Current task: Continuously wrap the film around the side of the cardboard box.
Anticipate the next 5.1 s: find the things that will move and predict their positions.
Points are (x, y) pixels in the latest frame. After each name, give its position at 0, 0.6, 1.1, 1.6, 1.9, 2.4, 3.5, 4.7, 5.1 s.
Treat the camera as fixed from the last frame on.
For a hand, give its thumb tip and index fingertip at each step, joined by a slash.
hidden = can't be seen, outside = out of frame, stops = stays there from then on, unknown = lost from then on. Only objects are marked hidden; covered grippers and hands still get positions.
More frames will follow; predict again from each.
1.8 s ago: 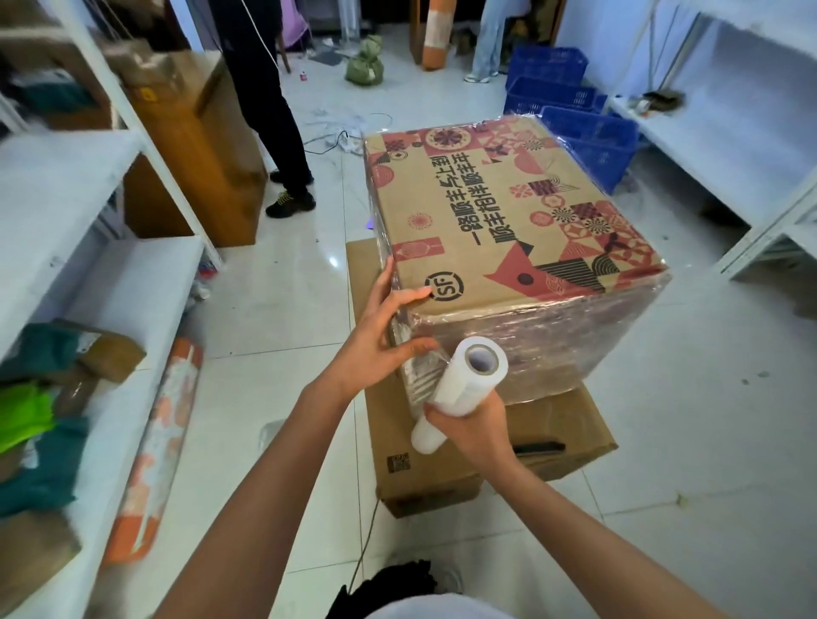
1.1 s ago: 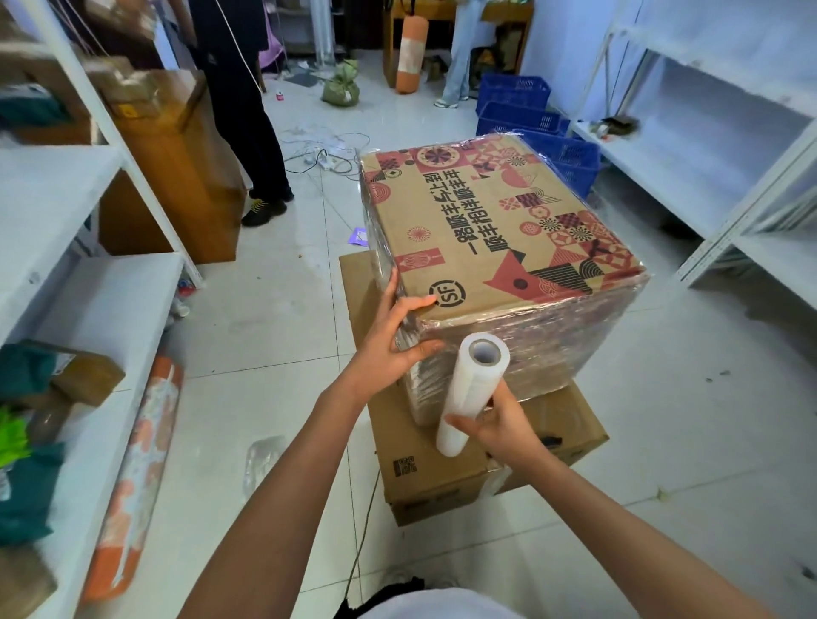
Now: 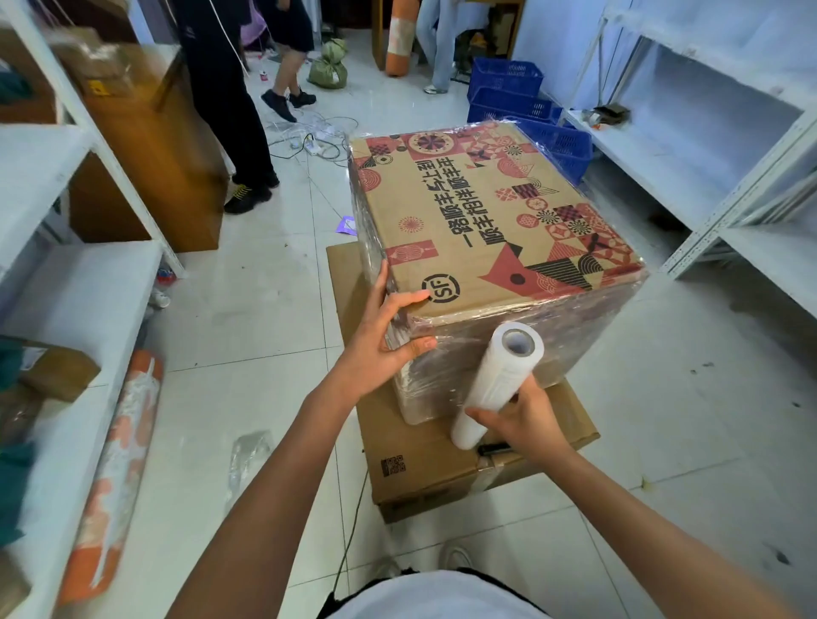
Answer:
roll of clear stretch film: (497, 383) (501, 375) (499, 376) (500, 376) (499, 377) (501, 375) (505, 378) (503, 380) (513, 374)
left hand: (435, 340)/(434, 291) (438, 332)/(422, 276) (403, 374)/(459, 366) (418, 365)/(471, 349) (419, 362)/(469, 331) (398, 368)/(452, 357) (375, 396)/(440, 398) (411, 420)/(462, 412) (413, 401)/(457, 375)
right hand: (466, 410)/(493, 362) (470, 399)/(506, 351) (471, 401)/(499, 352) (475, 404)/(501, 352) (475, 404)/(500, 350) (474, 403)/(500, 349) (478, 410)/(496, 358) (485, 416)/(493, 362) (486, 409)/(502, 351)

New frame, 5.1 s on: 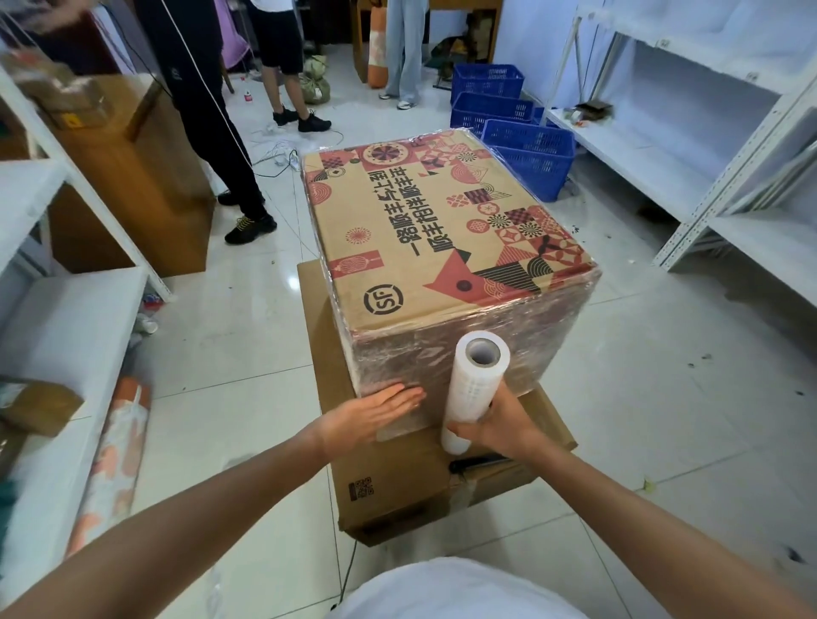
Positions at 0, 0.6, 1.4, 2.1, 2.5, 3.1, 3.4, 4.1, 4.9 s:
roll of clear stretch film: (472, 389) (492, 377) (508, 377) (509, 379) (500, 382) (507, 380) (498, 381) (510, 373) (509, 369)
right hand: (446, 428)/(460, 366) (457, 409)/(495, 360) (473, 410)/(502, 355) (483, 414)/(503, 354) (484, 420)/(501, 361) (482, 423)/(513, 378) (485, 422)/(495, 368) (496, 414)/(500, 360) (496, 411)/(496, 356)

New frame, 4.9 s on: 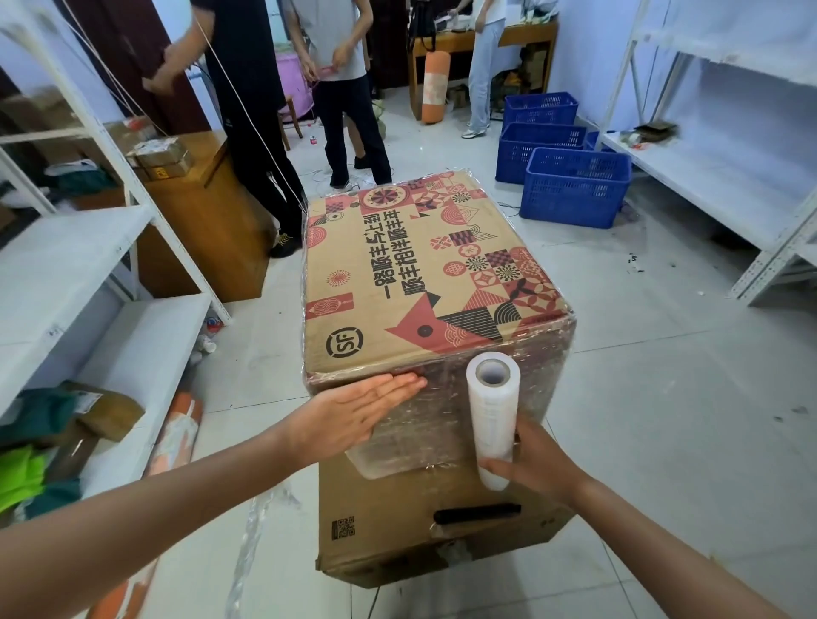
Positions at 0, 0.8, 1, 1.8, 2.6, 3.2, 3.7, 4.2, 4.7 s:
roll of clear stretch film: (494, 417) (519, 424) (532, 415) (540, 413) (553, 405) (556, 407) (566, 401) (584, 396) (589, 382)
left hand: (372, 418)/(410, 380) (397, 431)/(441, 419) (386, 436)/(436, 424) (441, 481)/(476, 481) (448, 482)/(479, 474) (469, 475)/(507, 490) (468, 465)/(509, 462) (463, 463)/(507, 466) (486, 470)/(516, 460)
right hand: (475, 461)/(483, 402) (484, 459)/(502, 411) (492, 449)/(518, 404) (512, 447)/(534, 397) (525, 440)/(549, 389) (529, 441)/(551, 393) (533, 437)/(558, 385) (555, 432)/(576, 390) (552, 413)/(571, 372)

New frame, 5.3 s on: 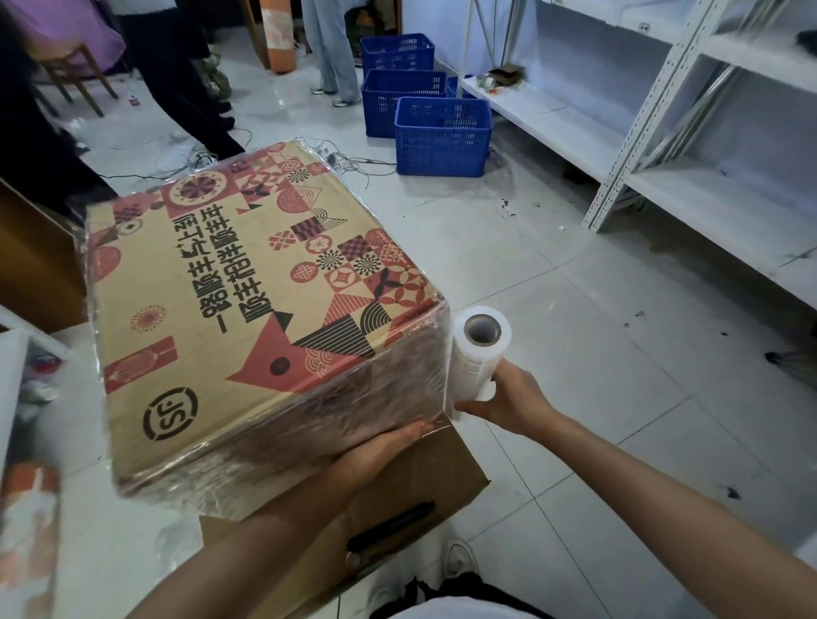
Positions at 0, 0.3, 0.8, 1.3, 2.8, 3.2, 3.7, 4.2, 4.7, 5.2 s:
roll of clear stretch film: (472, 360) (477, 353) (479, 355) (484, 350) (470, 333) (468, 333) (466, 335) (466, 335) (475, 337) (459, 348)
left hand: (384, 454)/(430, 437) (386, 452)/(431, 432) (386, 447)/(427, 426) (398, 453)/(441, 428) (391, 421)/(415, 367) (369, 428)/(414, 390) (389, 418)/(413, 353) (429, 362)/(443, 293) (469, 316)/(439, 290) (441, 306)/(428, 299)
right hand: (451, 404)/(465, 362) (454, 398)/(470, 352) (453, 393)/(470, 353) (462, 393)/(467, 351) (455, 369)/(463, 334) (452, 368)/(461, 331) (451, 370)/(454, 332) (456, 371)/(459, 336) (452, 374)/(450, 337) (444, 386)/(442, 336)

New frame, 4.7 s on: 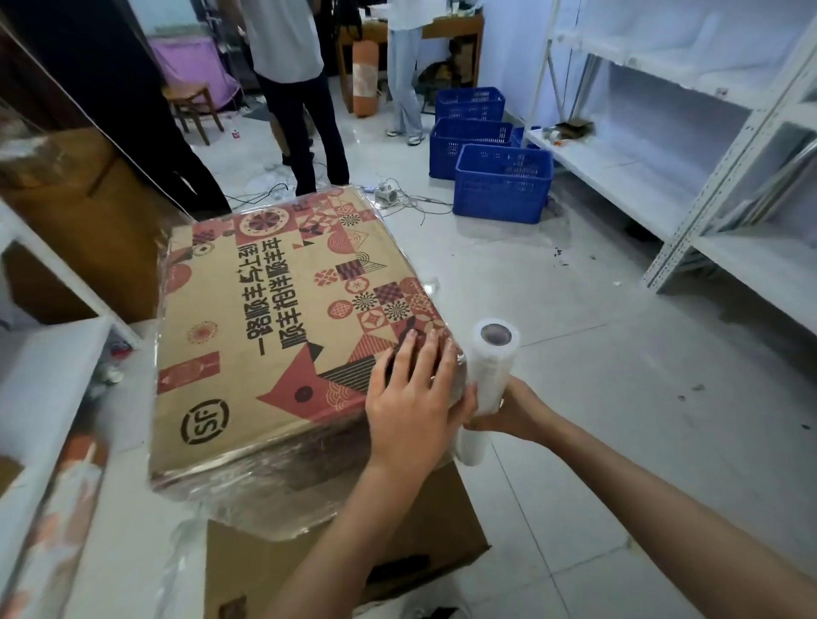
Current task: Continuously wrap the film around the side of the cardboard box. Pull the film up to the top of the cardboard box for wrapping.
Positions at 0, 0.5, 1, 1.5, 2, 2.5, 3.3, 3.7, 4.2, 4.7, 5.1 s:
roll of clear stretch film: (485, 389) (467, 398) (445, 415) (448, 417) (447, 400) (445, 391) (452, 386) (431, 390) (428, 382) (433, 385) (437, 366)
left hand: (468, 371)/(444, 341) (442, 357)/(431, 348) (429, 379)/(407, 373) (436, 383)/(383, 363) (424, 382)/(383, 368) (445, 383)/(384, 367) (432, 369)/(393, 366) (407, 379)/(374, 370) (407, 383)/(369, 380) (407, 384)/(377, 380) (404, 389)/(372, 387)
right hand: (457, 424)/(461, 385) (446, 434)/(453, 383) (435, 459)/(423, 392) (455, 459)/(427, 407) (446, 444)/(417, 383) (440, 431)/(419, 393) (459, 420)/(432, 388) (439, 424)/(408, 395) (434, 417)/(396, 373) (447, 412)/(400, 373) (445, 397)/(405, 360)

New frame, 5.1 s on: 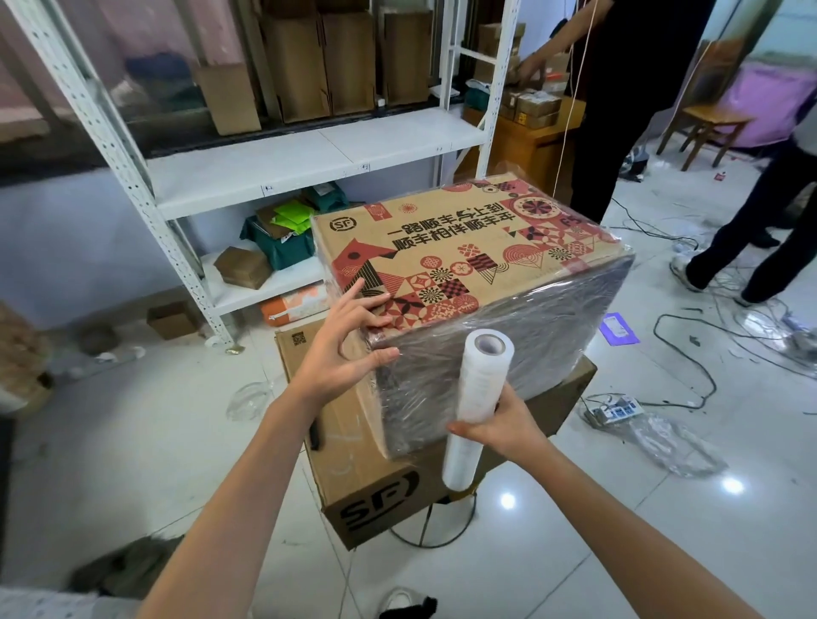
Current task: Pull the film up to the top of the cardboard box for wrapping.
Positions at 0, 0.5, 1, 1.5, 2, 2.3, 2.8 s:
roll of clear stretch film: (475, 408) (483, 407) (498, 382) (500, 374) (508, 389) (515, 388) (523, 378)
left hand: (396, 350)/(391, 327) (399, 351)/(390, 328) (399, 339)/(393, 321) (454, 358)/(444, 322) (446, 334)/(421, 338) (445, 341)/(414, 343) (441, 336)/(413, 348)
right hand: (445, 426)/(465, 374) (461, 419)/(477, 376) (479, 391)/(502, 345) (474, 375)/(501, 334) (479, 388)/(502, 344) (487, 390)/(509, 344) (526, 350)/(532, 328)

